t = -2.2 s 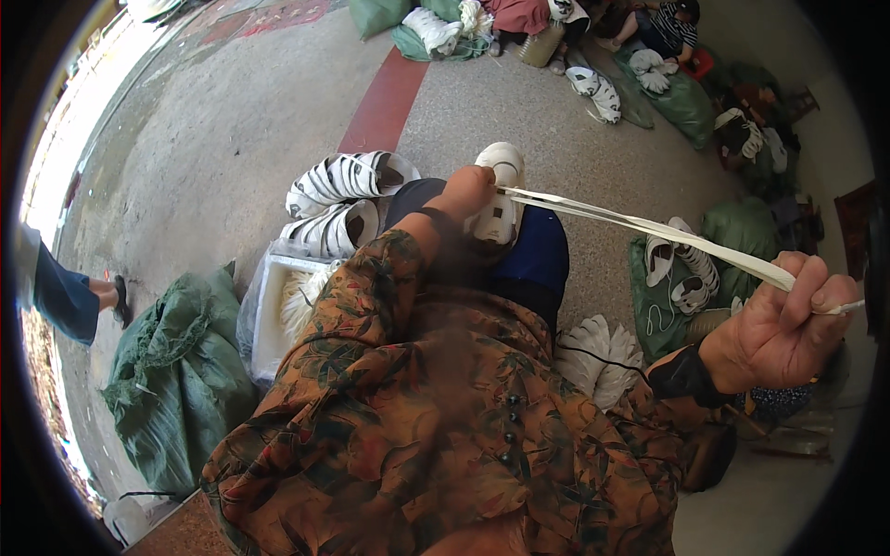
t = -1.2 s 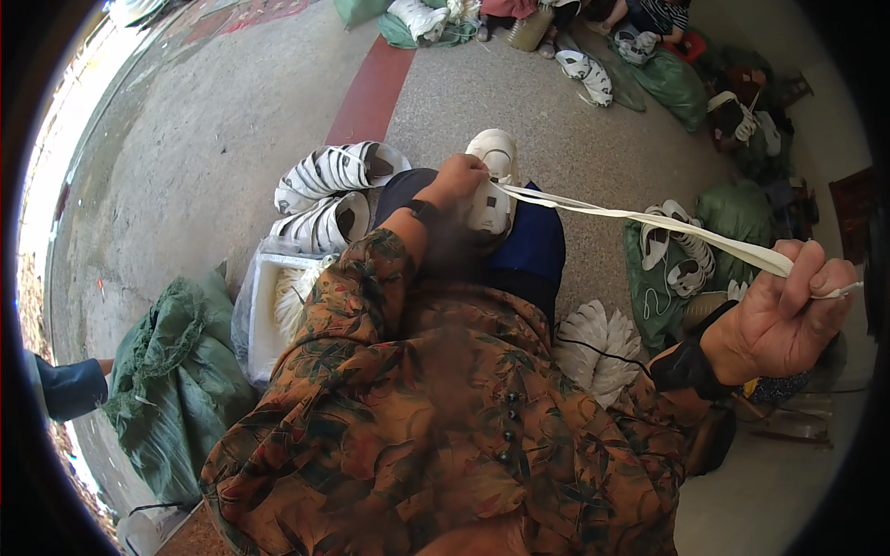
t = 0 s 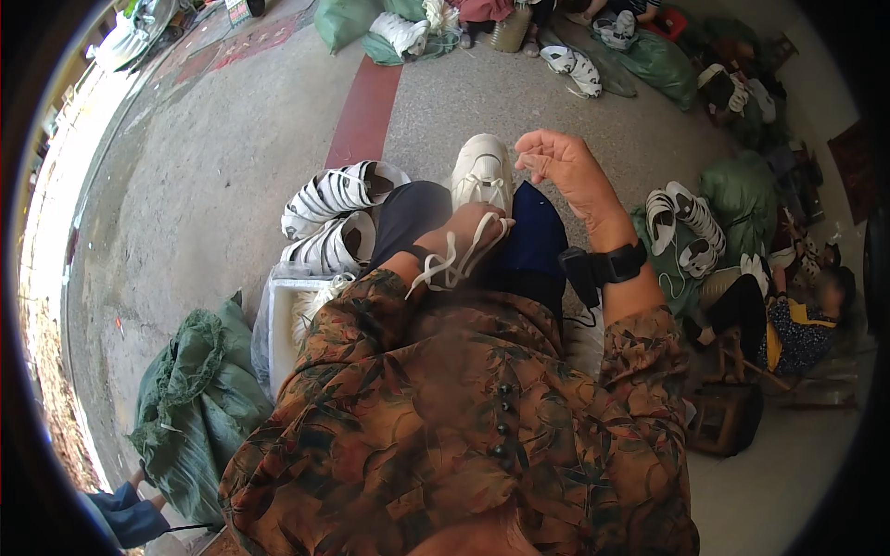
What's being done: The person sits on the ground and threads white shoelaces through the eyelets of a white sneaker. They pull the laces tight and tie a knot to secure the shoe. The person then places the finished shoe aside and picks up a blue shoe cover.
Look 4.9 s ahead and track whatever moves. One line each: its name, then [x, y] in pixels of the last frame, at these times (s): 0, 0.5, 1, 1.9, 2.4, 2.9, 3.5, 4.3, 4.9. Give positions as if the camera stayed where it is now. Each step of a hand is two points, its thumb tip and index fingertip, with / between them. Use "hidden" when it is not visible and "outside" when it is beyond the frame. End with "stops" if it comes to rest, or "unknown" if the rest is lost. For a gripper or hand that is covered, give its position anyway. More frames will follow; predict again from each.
white shoelace: [470, 239] [490, 242] [479, 238] [499, 243] [502, 252] [501, 243] [498, 243] [475, 195] [485, 196]
left hand: [510, 225]/[498, 226] [510, 232]/[502, 234] [501, 227]/[494, 230] [515, 245]/[497, 249] [518, 256]/[505, 257] [518, 251]/[512, 243] [515, 251]/[507, 247] [346, 233]/[340, 229] [486, 180]/[486, 179]
right hand: [520, 160]/[514, 153] [501, 190]/[501, 184] [490, 190]/[492, 190] [470, 181]/[487, 191] [481, 181]/[493, 192] [489, 220]/[486, 207] [492, 194]/[484, 199] [562, 239]/[570, 229] [492, 209]/[497, 198]

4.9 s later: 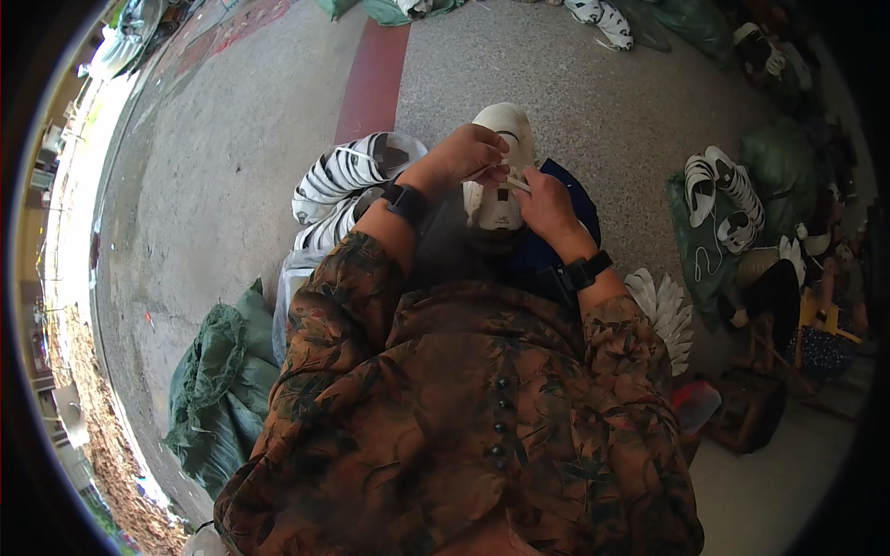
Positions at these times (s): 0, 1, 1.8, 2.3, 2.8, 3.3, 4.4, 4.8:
white shoelace: [508, 178] [509, 183] [500, 175] [507, 177] [509, 182] [504, 175] [499, 170] [488, 171]
left hand: [508, 161]/[509, 158] [494, 171]/[489, 169] [459, 184]/[464, 183] [312, 219]/[314, 219] [275, 290]/[275, 292] [342, 246]/[339, 258] [465, 182]/[464, 184] [467, 181]/[461, 183]
right hand: [516, 191]/[523, 178] [517, 190]/[523, 179] [542, 189]/[528, 179] [645, 231]/[643, 233] [685, 328]/[683, 334] [609, 273]/[612, 277] [526, 168]/[528, 178] [518, 173]/[527, 179]

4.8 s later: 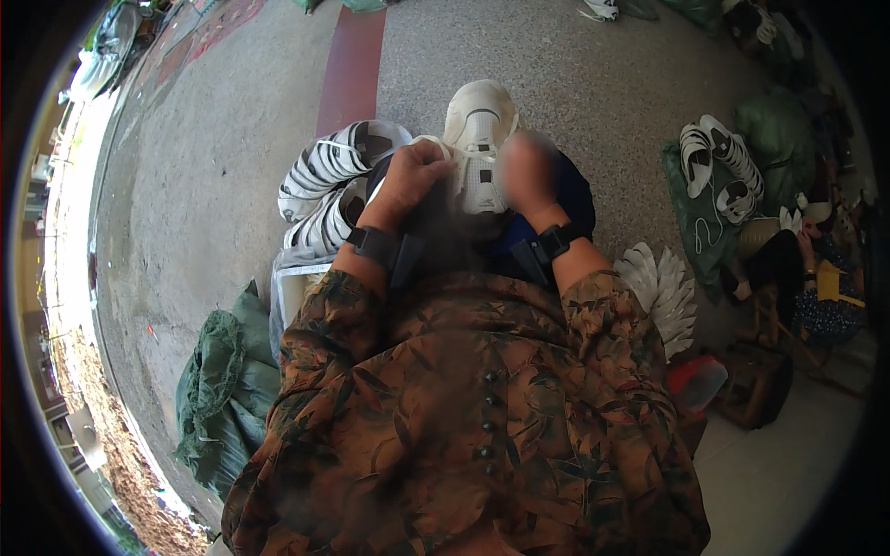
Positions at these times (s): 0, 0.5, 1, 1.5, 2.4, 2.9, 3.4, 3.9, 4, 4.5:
white shoelace: [473, 152] [450, 150] [449, 148] [460, 152] [449, 145] [461, 144] [446, 144] [492, 157] [495, 165] [506, 172]
left hand: [450, 164]/[445, 166] [495, 178]/[489, 181] [493, 167]/[489, 166] [470, 194]/[466, 193] [453, 149]/[448, 148] [464, 154]/[457, 151] [474, 167]/[469, 171] [464, 161]/[455, 155] [475, 152]/[467, 150] [467, 164]/[463, 162]
right hand: [505, 151]/[515, 157] [505, 163]/[509, 159] [506, 162]/[506, 157] [507, 163]/[510, 167] [478, 174]/[478, 157] [479, 171]/[476, 157] [483, 163]/[478, 154] [553, 170]/[553, 173] [551, 189]/[553, 190] [552, 174]/[555, 184]

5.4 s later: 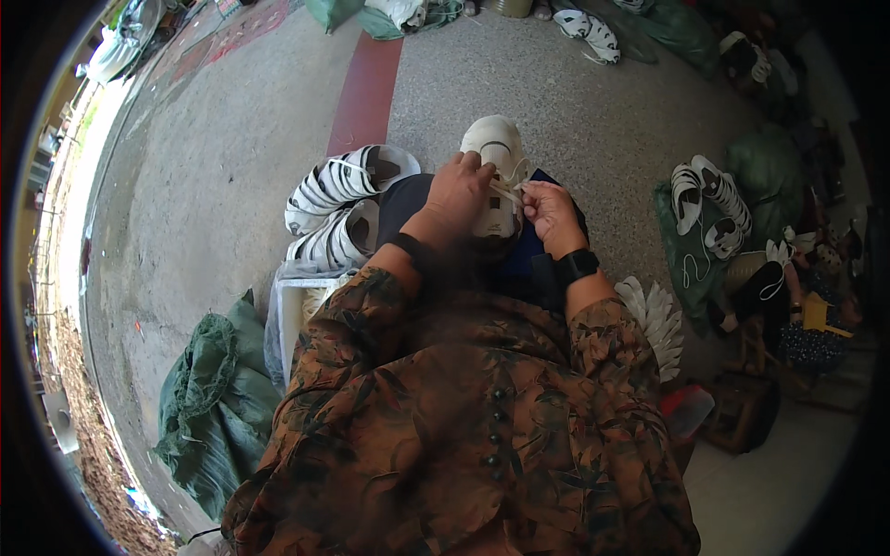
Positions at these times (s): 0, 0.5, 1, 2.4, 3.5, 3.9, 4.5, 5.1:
white shoelace: [509, 190] [516, 186] [478, 196] [491, 197] [497, 195] [504, 195] [513, 201] [493, 195]
left hand: [484, 187]/[491, 175] [485, 194]/[482, 190] [372, 222]/[374, 217] [475, 190]/[476, 188] [418, 199]/[416, 197] [429, 202]/[421, 181] [489, 200]/[475, 199] [417, 208]/[413, 207]
right hand: [523, 183]/[523, 184] [535, 182]/[537, 182] [531, 185]/[531, 184] [522, 218]/[528, 221] [594, 228]/[594, 228] [613, 247]/[613, 245] [573, 236]/[572, 228] [546, 216]/[545, 214]

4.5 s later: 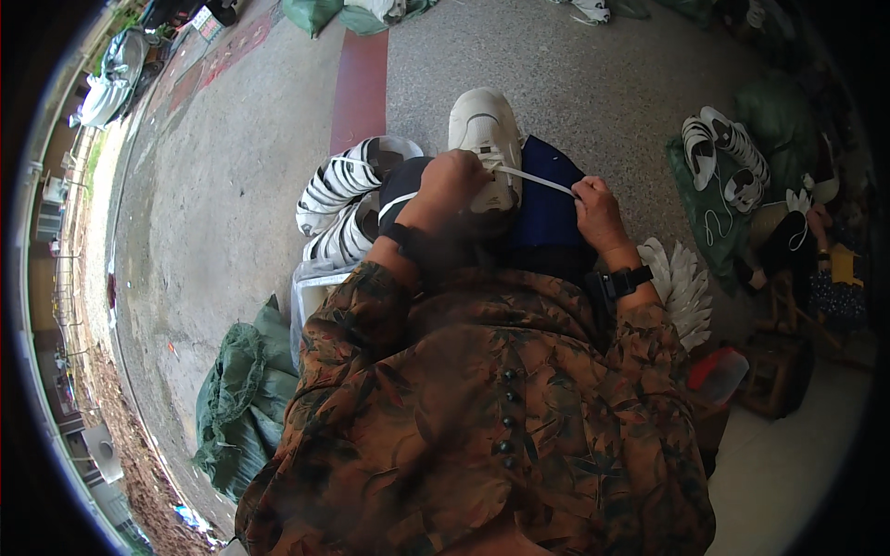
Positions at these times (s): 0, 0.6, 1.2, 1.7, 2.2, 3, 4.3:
white shoelace: [512, 171] [489, 167] [487, 164] [486, 164] [498, 156] [494, 156] [456, 165]
left hand: [486, 173]/[473, 174] [415, 191]/[410, 191] [294, 285]/[294, 286] [348, 267]/[344, 276] [464, 178]/[457, 181] [462, 179]/[457, 179] [507, 178]/[504, 175]
right hand: [579, 199]/[577, 190] [547, 181]/[546, 180] [690, 256]/[689, 260] [630, 253]/[635, 255] [514, 160]/[523, 167] [511, 161]/[513, 160] [516, 170]/[518, 170]

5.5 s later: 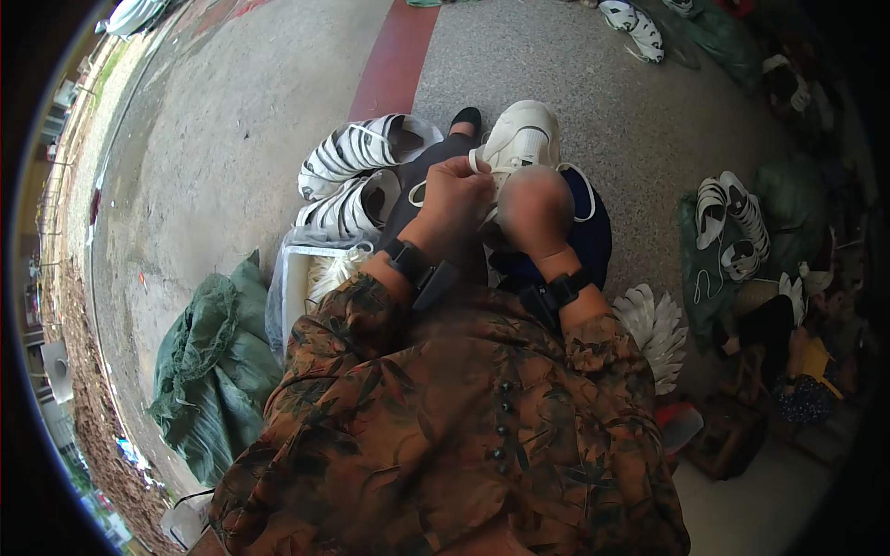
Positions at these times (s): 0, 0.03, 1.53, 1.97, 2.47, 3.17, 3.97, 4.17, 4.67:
white shoelace: [503, 170] [502, 170] [486, 166] [476, 172] [505, 176] [522, 181] stops
left hand: [492, 174]/[491, 173] [493, 175]/[493, 171] [498, 186]/[493, 187] [527, 205]/[535, 191] [492, 189]/[492, 183] [492, 203]/[493, 201] [498, 198]/[500, 196] stops
right hand: [509, 194]/[511, 186] [508, 194]/[510, 185] [513, 188]/[509, 186] [559, 212]/[560, 215] [523, 209]/[518, 195] [540, 190]/[536, 190] [544, 188]/[543, 193] stops

